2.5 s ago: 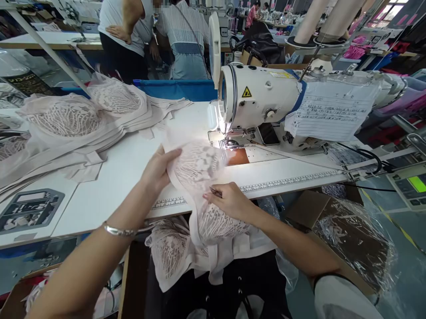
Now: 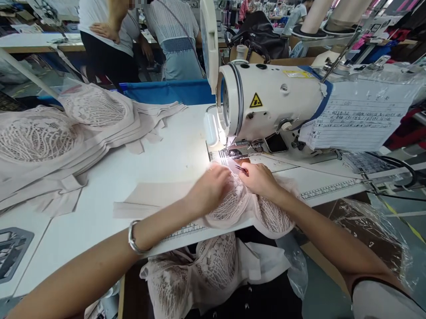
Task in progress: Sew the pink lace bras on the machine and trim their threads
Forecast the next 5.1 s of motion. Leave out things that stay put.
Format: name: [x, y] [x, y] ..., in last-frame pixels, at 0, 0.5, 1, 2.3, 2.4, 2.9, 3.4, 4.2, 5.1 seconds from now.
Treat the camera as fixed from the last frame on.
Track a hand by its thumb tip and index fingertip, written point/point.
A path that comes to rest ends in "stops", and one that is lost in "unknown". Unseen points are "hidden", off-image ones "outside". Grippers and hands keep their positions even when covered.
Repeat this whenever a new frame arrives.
pink lace bra: [243, 202] [244, 197] [244, 200] [243, 205] [243, 205] [244, 203] [239, 192] [237, 190] [234, 181]
orange thread snips: [242, 168] [241, 164] [242, 166] [235, 173] [235, 173] [239, 172] [233, 166] [249, 178] [245, 172]
left hand: [227, 180]/[229, 175] [230, 176]/[236, 177] [233, 181]/[232, 171] [233, 181]/[228, 164] [232, 180]/[228, 164] [225, 180]/[234, 177] [219, 172]/[227, 172] [231, 182]/[232, 180] [231, 180]/[229, 171]
right hand: [240, 171]/[245, 177] [236, 164]/[238, 167] [236, 167]/[238, 168] [239, 168]/[230, 162] [239, 168]/[230, 163] [244, 170]/[231, 165] [237, 162]/[233, 166] [254, 177]/[233, 163] [249, 167]/[230, 163]

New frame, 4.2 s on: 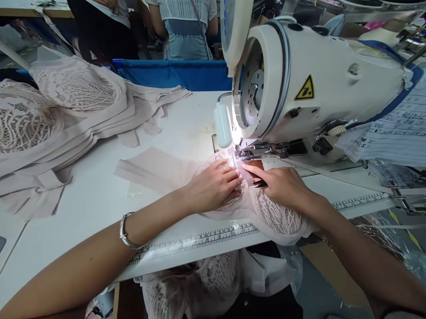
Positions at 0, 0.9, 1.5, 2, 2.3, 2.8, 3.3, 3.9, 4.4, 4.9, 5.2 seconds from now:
pink lace bra: [246, 197] [244, 187] [246, 183] [246, 179] [247, 180] [244, 175] [243, 173] [239, 171] stops
orange thread snips: [260, 183] [256, 176] [265, 183] [259, 175] [265, 182] [260, 174] [261, 173] [259, 173] [259, 174] [261, 160] [261, 161]
left hand: [242, 190]/[241, 185] [243, 189]/[238, 175] [245, 191]/[239, 176] [243, 186]/[239, 171] [244, 187]/[239, 172] [241, 182]/[236, 169] [229, 176]/[234, 175] [223, 166]/[234, 166] [218, 164]/[232, 165] [244, 188]/[237, 172] [235, 181]/[239, 167]
right hand: [266, 182]/[243, 165] [262, 171]/[240, 165] [270, 179]/[250, 169] [266, 171]/[243, 163] [266, 172]/[247, 170] [261, 167]/[242, 166] [264, 169]/[243, 163] [267, 170]/[244, 163] [265, 170]/[256, 169] [250, 161]/[257, 168] [253, 165]/[256, 163]

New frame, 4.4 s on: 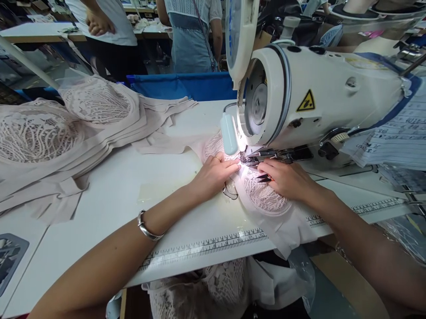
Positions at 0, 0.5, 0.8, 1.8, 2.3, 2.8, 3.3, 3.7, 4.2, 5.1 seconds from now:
pink lace bra: [244, 175] [244, 176] [244, 178] [238, 180] [234, 178] [229, 179] [223, 177] [218, 169] [215, 165] [212, 160]
orange thread snips: [264, 179] [266, 165] [266, 167] [261, 180] [264, 179] [264, 186] [262, 186] [261, 185] [262, 186] hidden
left hand: [224, 170]/[237, 170] [250, 194]/[242, 177] [241, 186]/[244, 173] [230, 176]/[240, 169] [248, 188]/[250, 183] [244, 180]/[248, 178] [235, 174]/[235, 183] [237, 174]/[241, 175] [232, 174]/[237, 181] [239, 180]/[247, 179]
right hand: [270, 175]/[261, 174] [255, 167]/[262, 173] [258, 170]/[261, 169] [271, 177]/[247, 168] [268, 176]/[248, 171] [262, 174]/[249, 179] [263, 173]/[245, 176] [262, 173]/[245, 178] [261, 173]/[248, 178] [260, 173]/[250, 179]

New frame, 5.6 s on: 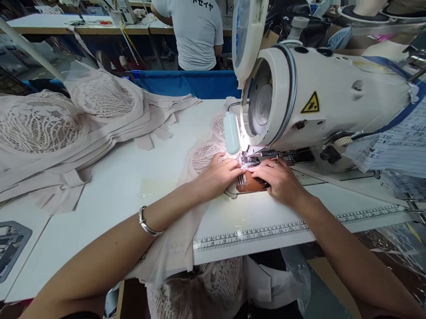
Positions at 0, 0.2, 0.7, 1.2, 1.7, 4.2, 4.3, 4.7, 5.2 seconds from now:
pink lace bra: [210, 155] [209, 151] [210, 145] stops
pink lace bra: [77, 115] [77, 115] [77, 115] [72, 124] [11, 79] [219, 236] [219, 241] [222, 215] [271, 212]
orange thread snips: hidden hidden [263, 180] [261, 179] [299, 207] [222, 231] [221, 233] [243, 222] [283, 196]
left hand: [233, 172]/[244, 173] [230, 169]/[242, 170] [212, 162]/[209, 138] [62, 153]/[56, 147] outside/[34, 161] unknown
right hand: [268, 173]/[253, 179] [270, 175]/[254, 180] [269, 175]/[254, 181] [265, 176]/[255, 182] [268, 191]/[256, 211] [215, 233]/[227, 242] [218, 233]/[231, 244] [230, 226]/[247, 237] [273, 200]/[294, 210]

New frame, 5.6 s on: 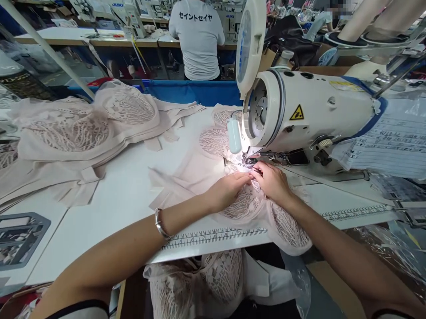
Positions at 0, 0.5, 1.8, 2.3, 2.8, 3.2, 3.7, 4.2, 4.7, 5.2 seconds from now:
pink lace bra: [261, 208] [259, 212] [259, 213] [260, 213] [260, 212] [259, 208] [252, 205] [255, 202] [253, 197] [251, 192]
orange thread snips: [256, 171] [256, 177] [249, 184] [249, 184] [254, 179] [251, 180] [264, 195] [265, 196] [263, 187] [258, 184]
left hand: [241, 182]/[252, 185] [250, 193]/[245, 176] [248, 192]/[244, 176] [249, 191]/[246, 172] [247, 187]/[246, 178] [238, 181]/[243, 186] [243, 190]/[242, 188] [248, 194]/[252, 183] [249, 191]/[245, 191] [249, 190]/[244, 186]
right hand: [252, 171]/[251, 171] [255, 175]/[255, 178] [254, 180]/[245, 169] [255, 180]/[245, 168] [257, 178]/[251, 173] [256, 175]/[245, 172] [258, 189]/[262, 193] [267, 192]/[263, 194] [268, 186]/[249, 170] [265, 183]/[247, 172]

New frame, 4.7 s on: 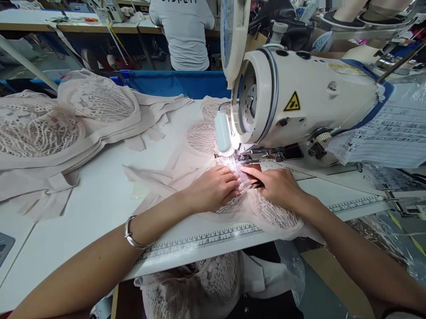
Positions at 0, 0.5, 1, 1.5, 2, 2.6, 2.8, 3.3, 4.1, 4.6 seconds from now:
pink lace bra: [201, 142] [201, 142] [201, 142] [201, 142] [201, 142] [201, 142] [201, 142] [175, 136] [126, 126] [116, 105]
pink lace bra: [247, 197] [244, 191] [243, 188] [246, 183] [245, 184] [244, 179] [243, 176] [244, 173] [240, 177] [240, 177]
orange thread snips: [258, 184] [252, 182] [253, 179] [255, 177] [264, 189] [260, 181] [257, 177] [271, 176] [189, 158] [193, 149]
left hand: [242, 190]/[239, 191] [243, 190]/[238, 185] [240, 186]/[237, 180] [240, 186]/[237, 178] [240, 185]/[239, 177] [237, 179]/[236, 175] [235, 177]/[235, 172] unknown
right hand: [263, 183]/[242, 168] [259, 180]/[240, 169] [259, 176]/[241, 168] [261, 171]/[241, 169] [267, 177]/[248, 177] [263, 171]/[244, 172] [260, 171]/[242, 170] [269, 168]/[264, 169] [188, 141]/[187, 150] [192, 130]/[192, 145]

